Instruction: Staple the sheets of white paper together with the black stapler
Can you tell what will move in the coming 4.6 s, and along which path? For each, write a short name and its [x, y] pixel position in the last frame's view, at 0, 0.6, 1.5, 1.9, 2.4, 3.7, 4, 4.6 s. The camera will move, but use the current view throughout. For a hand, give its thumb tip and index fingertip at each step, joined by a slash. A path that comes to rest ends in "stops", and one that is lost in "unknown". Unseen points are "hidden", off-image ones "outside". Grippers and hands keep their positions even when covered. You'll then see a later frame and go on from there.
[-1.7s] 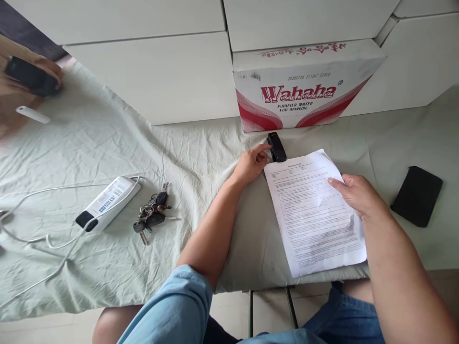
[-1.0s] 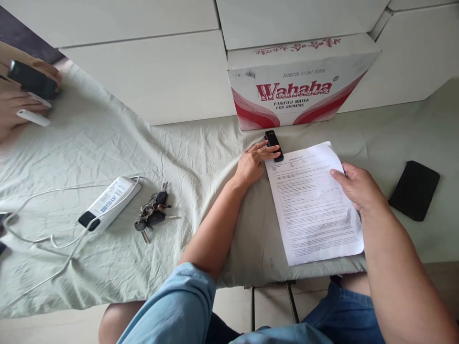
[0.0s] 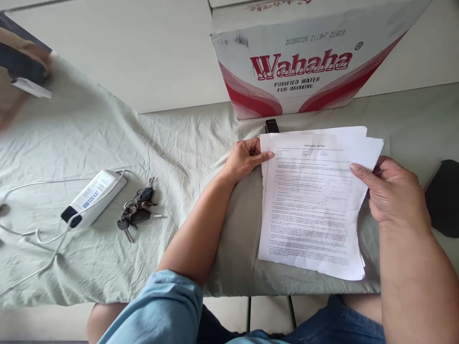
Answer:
stack of white printed paper sheets: [315, 199] [315, 197] [313, 195] [312, 197] [300, 126] [337, 157] [344, 144] [320, 176]
right hand: [345, 166]/[355, 164] [356, 162]/[356, 158] [359, 162]/[361, 158] [356, 161]/[359, 156] [341, 184]/[341, 171] [351, 179]/[365, 163] [356, 166]/[369, 147] [378, 163]/[377, 154]

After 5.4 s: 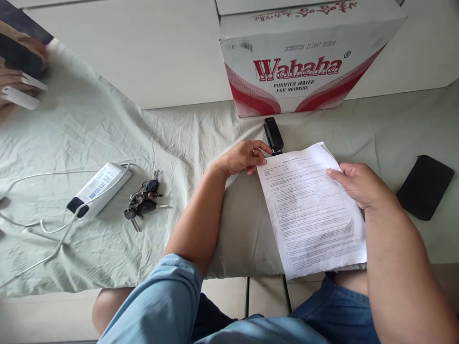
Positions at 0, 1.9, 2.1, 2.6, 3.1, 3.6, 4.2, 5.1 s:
stack of white printed paper sheets: [313, 209] hidden hidden [313, 208] [308, 188] [310, 186] [313, 184] [303, 163]
left hand: [271, 167]/[271, 157] [259, 152]/[283, 142] [261, 153]/[283, 143] [263, 141]/[268, 134] unknown

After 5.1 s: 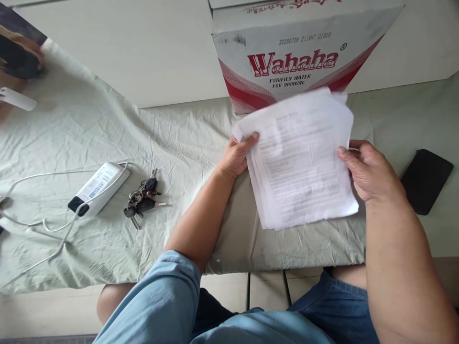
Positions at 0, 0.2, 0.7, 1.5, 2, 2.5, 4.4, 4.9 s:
stack of white printed paper sheets: [300, 160] [288, 108] [331, 87] [326, 130] [305, 181] [302, 205] [312, 198] [316, 206]
left hand: [258, 132]/[257, 129] [231, 116]/[234, 116] [233, 129]/[234, 119] [259, 146]/[256, 140] [261, 158]/[257, 165] [264, 174]/[268, 167] [261, 147]/[277, 143] [259, 150]/[275, 138]
right hand: [334, 146]/[340, 145] [346, 142]/[336, 144] [352, 155]/[383, 115] [331, 164]/[343, 138] [365, 146]/[371, 138] [309, 165]/[313, 172] [328, 159]/[345, 170] [328, 171]/[334, 171]

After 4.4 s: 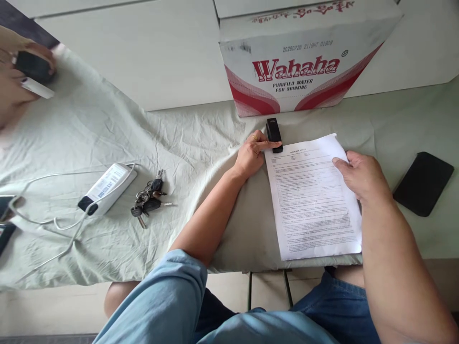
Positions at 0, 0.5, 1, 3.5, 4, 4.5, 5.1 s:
stack of white printed paper sheets: [313, 198] [317, 206] [309, 191] [322, 169] [306, 177] [302, 170] [291, 110]
left hand: [263, 147]/[279, 144] [261, 150]/[277, 139] [269, 141]/[258, 157] [269, 141]/[269, 143] [270, 149]/[268, 142] [272, 152]/[267, 139] [244, 127]/[242, 115]
right hand: [329, 160]/[346, 170] [329, 171]/[335, 171] [325, 157]/[329, 155] [376, 143]/[382, 141] [348, 146]/[348, 143] [346, 143]/[350, 137] [316, 162]/[324, 151]

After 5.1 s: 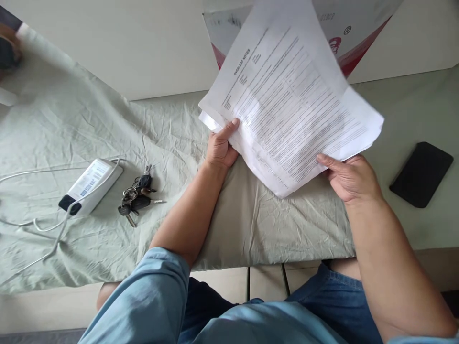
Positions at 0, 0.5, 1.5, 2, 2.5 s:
stack of white printed paper sheets: [288, 100] [329, 98] [324, 121] [328, 123] [334, 118]
left hand: [238, 119]/[237, 107] [247, 135]/[247, 121] [253, 146]/[250, 131] [256, 147]/[255, 133] [257, 138]/[255, 135]
right hand: [314, 157]/[323, 144] [365, 140]/[371, 136] unknown

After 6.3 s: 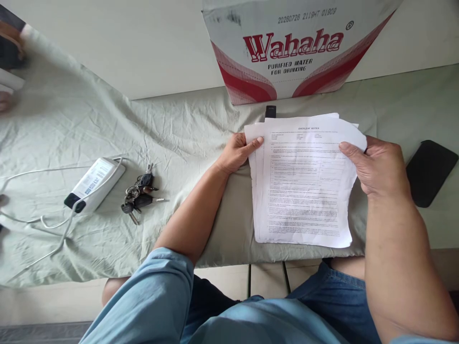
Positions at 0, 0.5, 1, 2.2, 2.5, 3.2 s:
stack of white printed paper sheets: [304, 180] [304, 179] [302, 180] [329, 117] [327, 128] [311, 130]
left hand: [263, 135]/[263, 148] [257, 131]/[259, 142] [268, 145]/[267, 143] [250, 133]/[246, 122] [252, 141]/[248, 126] [246, 128]/[243, 141]
right hand: [336, 145]/[339, 149] [345, 144]/[346, 144] [338, 145]/[340, 144] [348, 146]/[360, 135] [348, 151]/[364, 129] [345, 153]/[347, 144]

